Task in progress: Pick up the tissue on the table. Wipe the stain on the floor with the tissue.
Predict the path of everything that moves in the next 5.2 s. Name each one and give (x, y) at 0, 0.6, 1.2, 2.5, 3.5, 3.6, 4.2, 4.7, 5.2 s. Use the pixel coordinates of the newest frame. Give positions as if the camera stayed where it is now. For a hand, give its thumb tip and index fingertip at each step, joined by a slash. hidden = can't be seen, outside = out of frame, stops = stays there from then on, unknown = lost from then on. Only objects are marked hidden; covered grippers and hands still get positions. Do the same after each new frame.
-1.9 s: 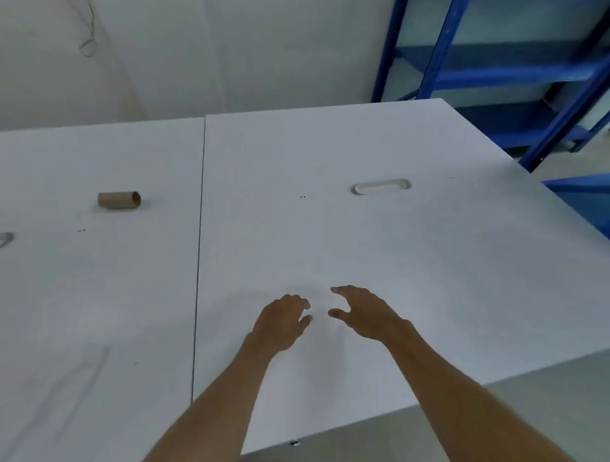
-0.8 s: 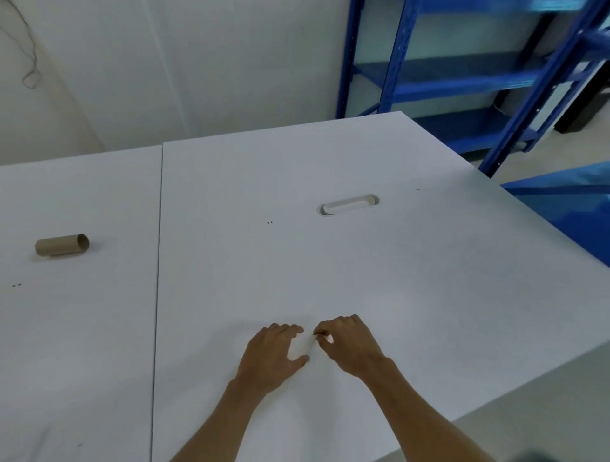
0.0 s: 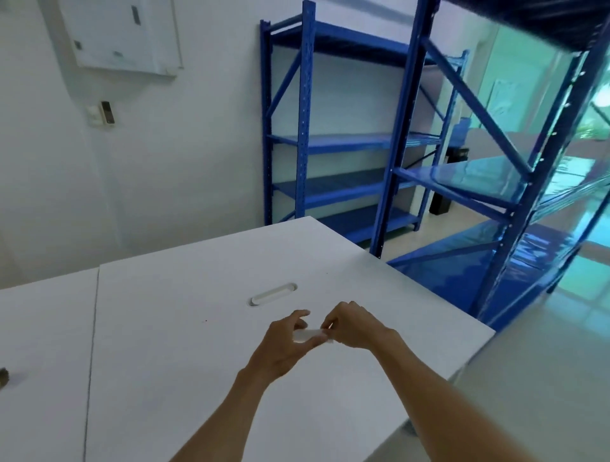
white folded tissue: (311, 335) (428, 340) outside outside outside outside outside outside outside
left hand: (325, 337)/(313, 316) (416, 332)/(419, 331) outside outside outside outside outside stops
right hand: (325, 333)/(322, 331) (440, 340)/(438, 337) outside outside outside outside outside outside outside

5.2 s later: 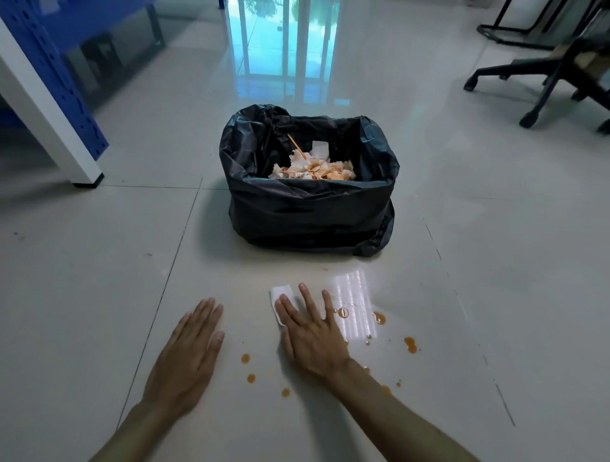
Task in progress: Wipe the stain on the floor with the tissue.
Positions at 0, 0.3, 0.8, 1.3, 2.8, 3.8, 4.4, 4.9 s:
white folded tissue: (283, 303) (357, 291) (373, 310) (235, 344) (277, 361) (267, 374) (400, 347) (332, 275)
left hand: (218, 334)/(219, 303) (218, 336)/(219, 305) (219, 336)/(217, 304) (212, 347)/(213, 315) (218, 372)/(215, 334) (229, 390)/(226, 348) (227, 389)/(229, 348) (217, 345)/(219, 313)
right hand: (285, 329)/(284, 307) (355, 314)/(357, 302) (352, 330)/(360, 300) (236, 385)/(234, 347) (266, 413)/(279, 358) (238, 447)/(260, 385) (377, 385)/(393, 341) (300, 302)/(326, 270)

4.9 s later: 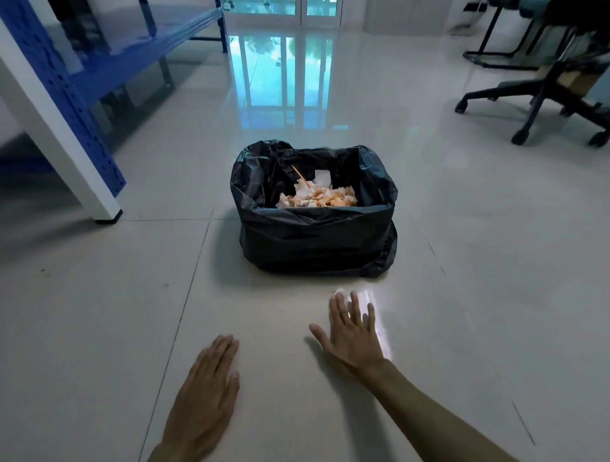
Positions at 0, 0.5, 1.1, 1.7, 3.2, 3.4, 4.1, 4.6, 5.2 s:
white folded tissue: (341, 297) (308, 288) (352, 359) (353, 376) (231, 326) (241, 321) (274, 306) (295, 295) (273, 328)
left hand: (233, 371)/(234, 339) (231, 368)/(236, 340) (232, 371)/(234, 339) (234, 372)/(236, 340) (214, 360)/(221, 335) (216, 363)/(223, 336) (216, 346)/(221, 317) (212, 345)/(218, 316) (213, 376)/(211, 344)
right hand: (312, 326)/(335, 292) (292, 318)/(305, 296) (349, 389)/(349, 355) (371, 398)/(357, 378) (225, 365)/(233, 338) (293, 332)/(306, 313) (270, 311)/(291, 288) (288, 328)/(299, 309) (344, 327)/(369, 304)

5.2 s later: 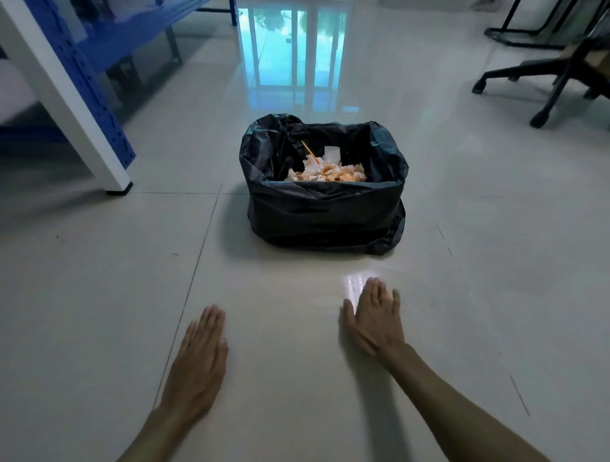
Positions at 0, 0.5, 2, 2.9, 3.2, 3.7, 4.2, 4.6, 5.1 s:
white folded tissue: (279, 299) (258, 328) hidden hidden (435, 343) (237, 413) (431, 371) (252, 421) (473, 361)
left hand: (221, 339)/(220, 311) (212, 360)/(215, 327) (211, 364)/(214, 334) (212, 374)/(218, 343) (215, 373)/(219, 341) (213, 379)/(217, 347) (219, 383)/(214, 349) (227, 388)/(229, 351) (229, 385)/(232, 349)
right hand: (348, 300)/(374, 279) (267, 362)/(267, 336) (412, 358)/(435, 333) (374, 351)/(377, 328) (414, 370)/(433, 343) outside/(243, 415) (398, 399)/(429, 365) outside/(256, 432) (452, 385)/(469, 358)

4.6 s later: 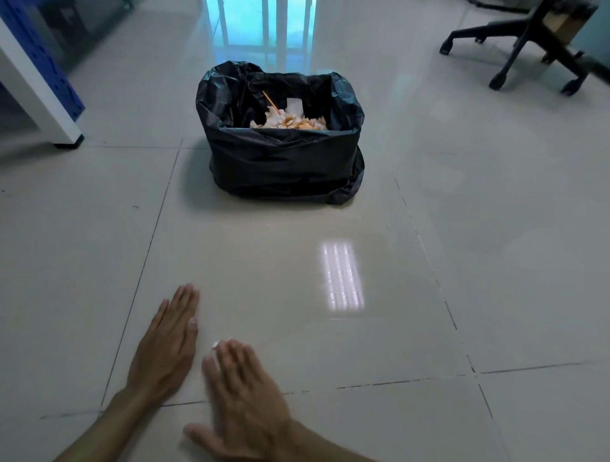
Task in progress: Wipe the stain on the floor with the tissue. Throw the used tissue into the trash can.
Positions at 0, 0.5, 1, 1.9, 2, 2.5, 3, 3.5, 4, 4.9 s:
white folded tissue: (216, 346) (413, 287) (213, 300) hidden hidden hidden hidden hidden hidden hidden
left hand: (192, 320)/(194, 290) (193, 317)/(196, 289) (200, 297)/(196, 271) (192, 265)/(187, 247) (192, 264)/(189, 248) (193, 240)/(184, 221) (183, 237)/(183, 220) (188, 255)/(184, 239) (187, 263)/(184, 246) (249, 176)/(248, 160)
right hand: (195, 414)/(221, 356) (393, 306)/(411, 287) (204, 341)/(216, 305) (309, 241)/(333, 223) (254, 252)/(277, 235) (320, 228)/(343, 215) (209, 249)/(221, 227) (322, 236)/(340, 216) (252, 275)/(267, 243) (289, 252)/(275, 241)

